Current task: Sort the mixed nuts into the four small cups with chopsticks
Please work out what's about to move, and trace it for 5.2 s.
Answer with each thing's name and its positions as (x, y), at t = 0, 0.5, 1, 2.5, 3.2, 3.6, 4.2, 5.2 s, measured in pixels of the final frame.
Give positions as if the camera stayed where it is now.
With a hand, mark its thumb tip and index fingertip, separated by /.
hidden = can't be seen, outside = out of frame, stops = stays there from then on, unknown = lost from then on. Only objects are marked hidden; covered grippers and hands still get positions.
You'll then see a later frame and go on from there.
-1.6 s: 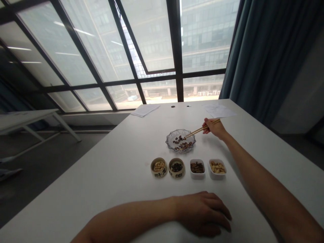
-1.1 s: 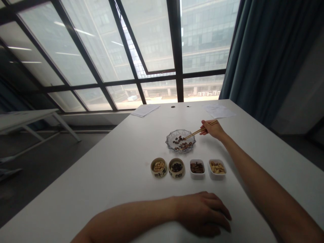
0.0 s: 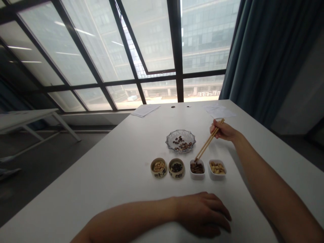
pair of wooden chopsticks: (210, 140) (207, 133) (200, 130) (199, 131) (195, 133) (196, 132) (195, 140) (194, 144)
right hand: (213, 121)/(213, 130) (212, 116)/(212, 126) (203, 121)/(201, 128) (202, 122)/(200, 129) (197, 126)/(197, 131) (198, 124)/(198, 130) (198, 125)/(198, 133) (197, 131)/(197, 138)

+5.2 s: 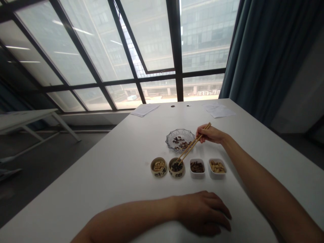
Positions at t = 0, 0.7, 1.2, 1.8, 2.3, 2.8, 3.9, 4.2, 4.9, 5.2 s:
pair of wooden chopsticks: (194, 143) (196, 130) (196, 131) (197, 129) (208, 132) (208, 135) (194, 132) stops
right hand: (197, 130)/(197, 137) (195, 121)/(197, 128) (194, 123)/(196, 129) (201, 117)/(200, 126) (211, 114)/(212, 124) (210, 117)/(211, 127) (192, 124)/(194, 130) (196, 121)/(196, 129) (193, 126)/(194, 131) (192, 126)/(193, 131)

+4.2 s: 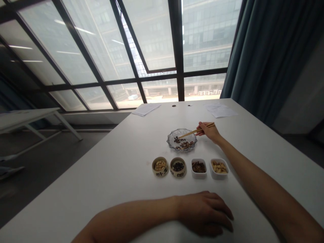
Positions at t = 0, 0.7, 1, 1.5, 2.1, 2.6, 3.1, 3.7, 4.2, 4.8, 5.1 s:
right hand: (197, 121)/(197, 129) (194, 126)/(195, 130) (194, 126)/(195, 131) (201, 118)/(201, 125) (202, 122)/(200, 129) (192, 126)/(193, 130) (192, 127)/(193, 131) (193, 127)/(194, 131) (193, 127)/(193, 132) (194, 125)/(195, 130) (195, 124)/(195, 131)

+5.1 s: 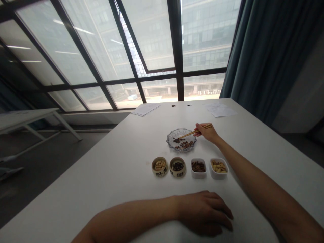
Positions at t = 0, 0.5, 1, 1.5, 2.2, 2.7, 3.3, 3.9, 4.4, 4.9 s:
pair of wooden chopsticks: (195, 132) (196, 130) (195, 143) (193, 129) (191, 134) (191, 134) (193, 131) (197, 142) (198, 130) (202, 131)
right hand: (195, 123)/(195, 130) (200, 117)/(199, 126) (197, 129)/(197, 137) (195, 122)/(194, 127) (189, 129)/(191, 133) (190, 129)/(191, 133) (195, 123)/(194, 128) (199, 129)/(199, 136) (203, 120)/(201, 126) (201, 122)/(203, 128)

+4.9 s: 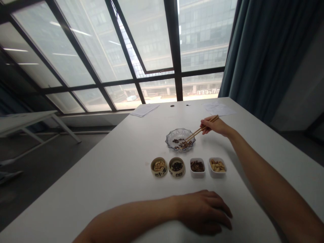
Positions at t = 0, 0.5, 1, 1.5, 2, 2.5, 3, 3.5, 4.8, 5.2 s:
pair of wooden chopsticks: (200, 130) (200, 132) (199, 131) (203, 128) (212, 137) (208, 126) (199, 131) (198, 132) (208, 139) (207, 139)
right hand: (199, 121)/(201, 127) (197, 121)/(200, 128) (200, 119)/(202, 127) (202, 116)/(204, 124) (215, 119)/(214, 127) (213, 114)/(212, 121) (200, 120)/(201, 127) (198, 120)/(199, 129) (209, 119)/(209, 131) (211, 119)/(210, 131)

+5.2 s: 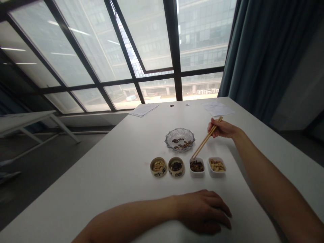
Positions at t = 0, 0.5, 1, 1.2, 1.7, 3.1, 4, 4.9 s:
pair of wooden chopsticks: (207, 139) (202, 126) (196, 130) (196, 131) (196, 132) (194, 141) (200, 127) (199, 128)
right hand: (210, 119)/(209, 131) (206, 113)/(203, 122) (197, 120)/(197, 127) (196, 121)/(196, 128) (196, 120)/(197, 129) (193, 127)/(194, 137) (197, 116)/(199, 125) (195, 117)/(198, 127)

